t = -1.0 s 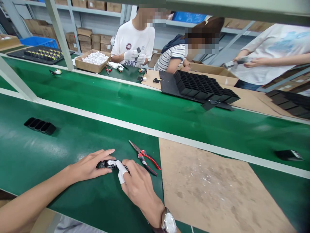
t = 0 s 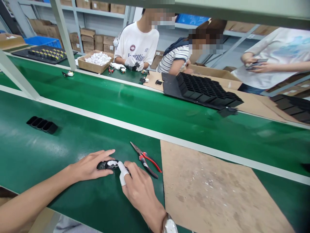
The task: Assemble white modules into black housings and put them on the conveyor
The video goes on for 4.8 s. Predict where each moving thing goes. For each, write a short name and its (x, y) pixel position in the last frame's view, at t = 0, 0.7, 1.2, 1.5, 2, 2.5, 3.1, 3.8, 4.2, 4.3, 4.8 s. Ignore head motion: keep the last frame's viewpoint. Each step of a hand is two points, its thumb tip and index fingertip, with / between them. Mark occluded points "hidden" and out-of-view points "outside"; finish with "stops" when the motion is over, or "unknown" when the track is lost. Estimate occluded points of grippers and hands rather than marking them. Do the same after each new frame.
black housing with white module: (108, 165) (107, 164) (109, 162) (104, 150) (125, 153) (111, 108) (128, 114) stops
metal tweezers: (120, 164) (121, 158) (121, 160) (123, 160) (122, 158) (120, 158) (118, 159) (130, 153) (131, 154) (137, 162) (137, 162)
left hand: (109, 171)/(115, 150) (108, 170)/(114, 164) (108, 162)/(107, 162) (101, 144)/(96, 144) (111, 149)/(112, 143) (108, 109)/(105, 104) (117, 163)/(121, 162) (107, 156)/(111, 157) (108, 156)/(108, 159) (106, 153)/(107, 156) (96, 149)/(97, 142)
right hand: (128, 172)/(124, 178) (122, 170)/(116, 161) (120, 168)/(118, 156) (129, 165)/(126, 155) (132, 169)/(127, 167) (132, 170)/(127, 167) (129, 169)/(123, 169) (139, 164)/(132, 164) (133, 170)/(121, 162) (127, 174)/(115, 168) (114, 173)/(109, 176)

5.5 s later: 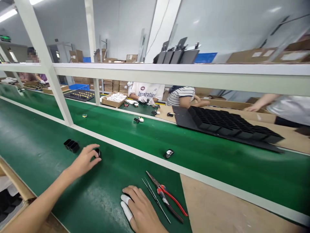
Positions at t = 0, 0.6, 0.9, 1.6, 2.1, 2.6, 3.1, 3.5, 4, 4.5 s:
black housing: (97, 153) (122, 167) (123, 166) (117, 172) (120, 171) (120, 171) (120, 171) (120, 171) (114, 166) (118, 180)
white module: (84, 116) (84, 116) (84, 116) (84, 116) (84, 116) (109, 121) (116, 124) (142, 169) (131, 183) (131, 177)
left hand: (99, 158)/(96, 159) (122, 177)/(123, 153) (120, 174)/(125, 155) (126, 184)/(124, 167) (115, 154)/(118, 150) (113, 127)/(110, 127) (120, 125)/(117, 124) (134, 177)/(137, 156) (122, 174)/(125, 160) (125, 188)/(132, 172)
right hand: (130, 203)/(122, 200) (127, 201)/(123, 199) (130, 201)/(123, 197) (133, 201)/(123, 197) (131, 195)/(126, 190) (125, 195)/(128, 194) (128, 194)/(127, 191) (137, 190)/(143, 174) (137, 194)/(130, 180) (138, 201)/(130, 187)

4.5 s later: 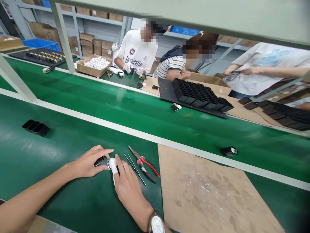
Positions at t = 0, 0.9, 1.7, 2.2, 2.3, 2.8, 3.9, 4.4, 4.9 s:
metal tweezers: (135, 168) (135, 168) (135, 168) (135, 168) (135, 168) (135, 168) (120, 163) (119, 165) (118, 165)
black housing: (99, 161) (99, 162) (104, 163) (105, 163) (105, 164) (105, 167) stops
white module: (111, 164) (109, 171) (140, 172) hidden (149, 172) (136, 168) (111, 164) (114, 163) (115, 165)
left hand: (106, 167)/(114, 151) (103, 174)/(111, 146) (108, 167)/(114, 155) (109, 167)/(115, 156) (109, 167)/(116, 156) (112, 174)/(116, 158) (109, 181)/(115, 162) (111, 180)/(114, 161) (111, 182)/(114, 163)
right hand: (120, 174)/(112, 164) (117, 170)/(113, 156) (121, 173)/(122, 159) (120, 173)/(123, 157) (120, 173)/(123, 157) (118, 175)/(118, 167) (130, 171)/(123, 165) (128, 173)/(123, 175) (127, 174)/(124, 179)

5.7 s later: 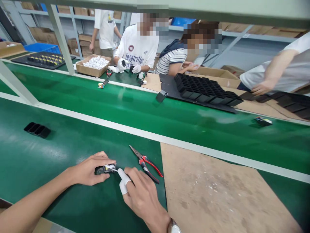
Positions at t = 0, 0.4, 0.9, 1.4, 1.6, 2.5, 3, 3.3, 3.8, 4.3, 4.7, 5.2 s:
metal tweezers: (117, 170) (118, 169) (115, 168) (116, 168) (117, 166) (127, 167) (119, 164) (120, 164) (121, 162) (130, 169) stops
black housing: (103, 170) (102, 168) (100, 168) (100, 169) (100, 169) (99, 169) (100, 169) (105, 168) (111, 168) (109, 151) (108, 110) (118, 113)
white module: (109, 169) (110, 169) (108, 170) (108, 170) (108, 170) (105, 169) (107, 170) (109, 169) (113, 166) (109, 149) (108, 109) (119, 112)
left hand: (108, 175)/(119, 162) (110, 177)/(112, 166) (110, 179)/(114, 167) (110, 177)/(113, 167) (110, 176)/(113, 167) (110, 175)/(112, 168) (110, 175)/(112, 168) (109, 180)/(112, 164) (108, 167)/(111, 164) (104, 151)/(104, 145) (108, 113)/(105, 107) (107, 136)/(108, 139)
right hand: (129, 179)/(126, 187) (130, 177)/(125, 184) (125, 175)/(121, 180) (127, 175)/(121, 177) (129, 172)/(121, 168) (117, 176)/(107, 165) (118, 178)/(114, 167) (125, 170)/(120, 161) (130, 171)/(123, 163) (104, 192)/(106, 188) (101, 198)/(102, 184) (101, 196)/(104, 186)

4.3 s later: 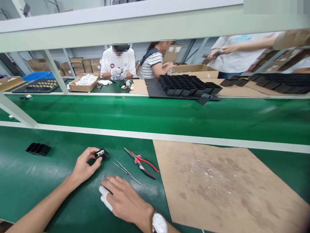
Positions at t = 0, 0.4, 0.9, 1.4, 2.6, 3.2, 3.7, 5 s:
metal tweezers: (127, 172) (127, 172) (127, 172) (123, 158) (114, 167) (123, 160) (125, 157) (134, 167)
black housing: (101, 155) (105, 120) (185, 132) stops
white module: (100, 153) (104, 119) (187, 130) stops
left hand: (100, 157)/(100, 152) (100, 123)/(97, 118) (100, 143)/(103, 146) (99, 157)/(103, 156) (104, 160)/(106, 163) (106, 164)/(110, 163) (106, 164)/(110, 163) (99, 151)/(100, 143)
right hand: (103, 197)/(106, 194) (101, 204)/(102, 190) (101, 202)/(104, 192) (130, 167)/(124, 167) (119, 170)/(115, 170) (131, 167)/(125, 164) (133, 166)/(126, 162) (109, 185)/(103, 174)

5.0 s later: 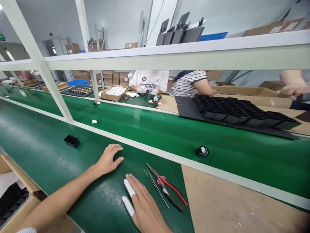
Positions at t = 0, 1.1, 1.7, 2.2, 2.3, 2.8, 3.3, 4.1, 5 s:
black housing: (76, 143) (76, 143) (75, 142) (112, 160) (117, 162) (118, 165) (120, 169) (121, 174) (121, 176)
white module: (94, 122) (132, 167) (121, 175) (121, 180) (124, 180) (130, 163) (133, 153) (137, 158) (137, 159)
left hand: (122, 157)/(123, 150) (129, 179)/(129, 160) (77, 144)/(75, 143) (116, 163)/(110, 165) (121, 167)/(115, 168) (119, 176)/(121, 154) (119, 175)/(126, 159) (126, 181)/(127, 168) (126, 181)/(128, 170)
right hand: (129, 195)/(125, 181) (136, 189)/(134, 175) (123, 184)/(128, 171) (133, 185)/(128, 173) (135, 188)/(129, 175) (135, 185)/(133, 170) (140, 183)/(137, 169) (136, 185)/(136, 169) (135, 185)/(134, 169)

